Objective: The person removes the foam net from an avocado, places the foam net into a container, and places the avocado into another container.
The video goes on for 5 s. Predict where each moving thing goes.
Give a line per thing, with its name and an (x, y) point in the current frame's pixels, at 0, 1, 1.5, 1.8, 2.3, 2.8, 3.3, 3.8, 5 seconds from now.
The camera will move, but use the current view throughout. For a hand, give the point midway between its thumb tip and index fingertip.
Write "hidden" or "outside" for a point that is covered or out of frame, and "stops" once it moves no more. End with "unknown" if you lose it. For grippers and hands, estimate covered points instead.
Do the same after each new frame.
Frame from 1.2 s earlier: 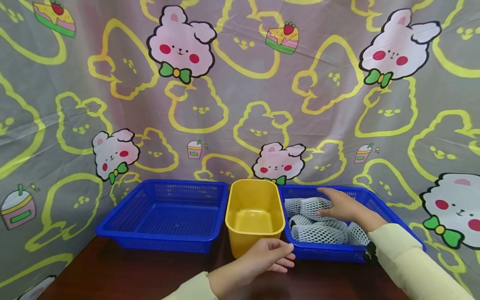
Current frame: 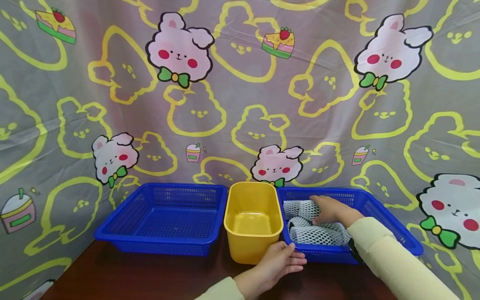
white foam net: (310, 209) (310, 210) (310, 206) (312, 201) (314, 197) (310, 205) (303, 220) (294, 237) (262, 269)
dark green avocado: (310, 209) (310, 210) (310, 206) (312, 201) (313, 197) (309, 205) (301, 219) (292, 237) (261, 269)
left hand: (296, 248) (297, 247) (297, 248) (296, 249) (294, 250) (290, 255) (274, 251) (259, 255) (239, 266)
right hand: (312, 212) (314, 214) (315, 208) (315, 203) (316, 199) (311, 209) (302, 223) (292, 242) (263, 274)

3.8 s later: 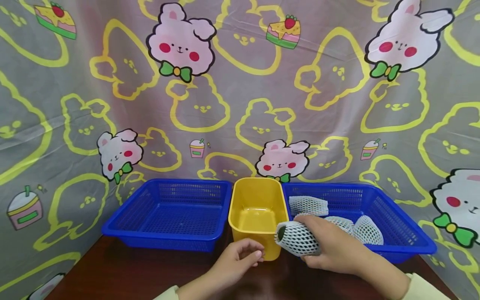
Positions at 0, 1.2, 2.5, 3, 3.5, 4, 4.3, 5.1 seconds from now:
white foam net: (299, 238) (266, 271) (258, 281) (258, 279) (260, 279) stops
dark green avocado: (297, 238) (265, 271) (257, 281) (257, 279) (258, 279) (258, 279) (258, 278) (254, 278)
left hand: (263, 252) (243, 263) (239, 276) (242, 279) (242, 280) (245, 278) (247, 281) (251, 285)
right hand: (297, 240) (268, 272) (258, 282) (257, 281) (263, 279) (265, 281) stops

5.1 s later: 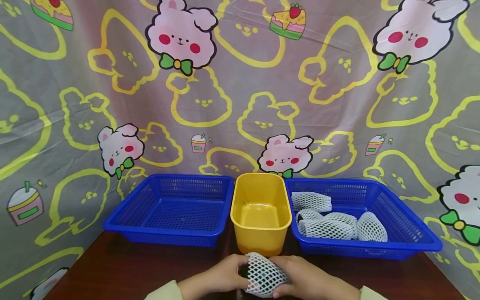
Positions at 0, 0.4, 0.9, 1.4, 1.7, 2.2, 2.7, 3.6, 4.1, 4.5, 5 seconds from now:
white foam net: (265, 276) (266, 276) (264, 273) (265, 272) (264, 272) (263, 273) (265, 273) (276, 265) (273, 256) (266, 229) (257, 201)
dark green avocado: (257, 275) (253, 274) (245, 270) (238, 269) (237, 269) (237, 270) (238, 270) (231, 267) (227, 266) (224, 265) (223, 265)
left hand: (253, 282) (252, 282) (246, 274) (241, 270) (240, 270) (241, 272) (241, 272) (231, 267) (226, 266) (223, 265) (222, 266)
right hand: (267, 280) (270, 280) (270, 275) (273, 274) (272, 272) (265, 272) (270, 275) (283, 267) (283, 256) (276, 231) (266, 204)

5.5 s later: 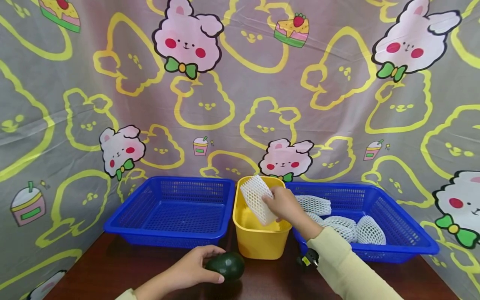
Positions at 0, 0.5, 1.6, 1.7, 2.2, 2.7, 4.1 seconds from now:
white foam net: (259, 200) (258, 201) (254, 209) (251, 214) (253, 215) (264, 218) (264, 218)
dark green avocado: (225, 267) (225, 267) (224, 267) (224, 267) (222, 266) (218, 259) (178, 206)
left hand: (224, 268) (224, 268) (222, 268) (222, 268) (221, 267) (216, 259) (176, 206)
right hand: (264, 199) (265, 204) (258, 211) (257, 212) (258, 212) (261, 207) (226, 227)

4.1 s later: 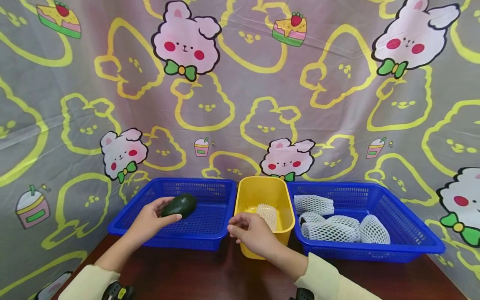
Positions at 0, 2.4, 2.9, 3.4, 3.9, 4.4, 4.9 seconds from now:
dark green avocado: (179, 208) (156, 222) (155, 222) stops
left hand: (177, 207) (151, 224) unknown
right hand: (227, 228) (220, 235) (220, 235) (220, 236) (220, 236) (219, 241) (226, 244)

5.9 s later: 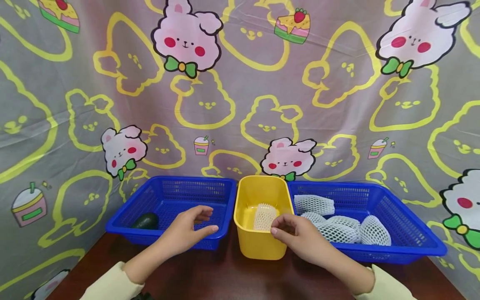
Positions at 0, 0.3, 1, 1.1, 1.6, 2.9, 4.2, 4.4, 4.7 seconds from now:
left hand: (215, 220) (227, 227) (263, 254) (271, 259) (291, 260) (310, 249) stops
right hand: (270, 231) (282, 224) (307, 217) (309, 216) (322, 216) (325, 233) stops

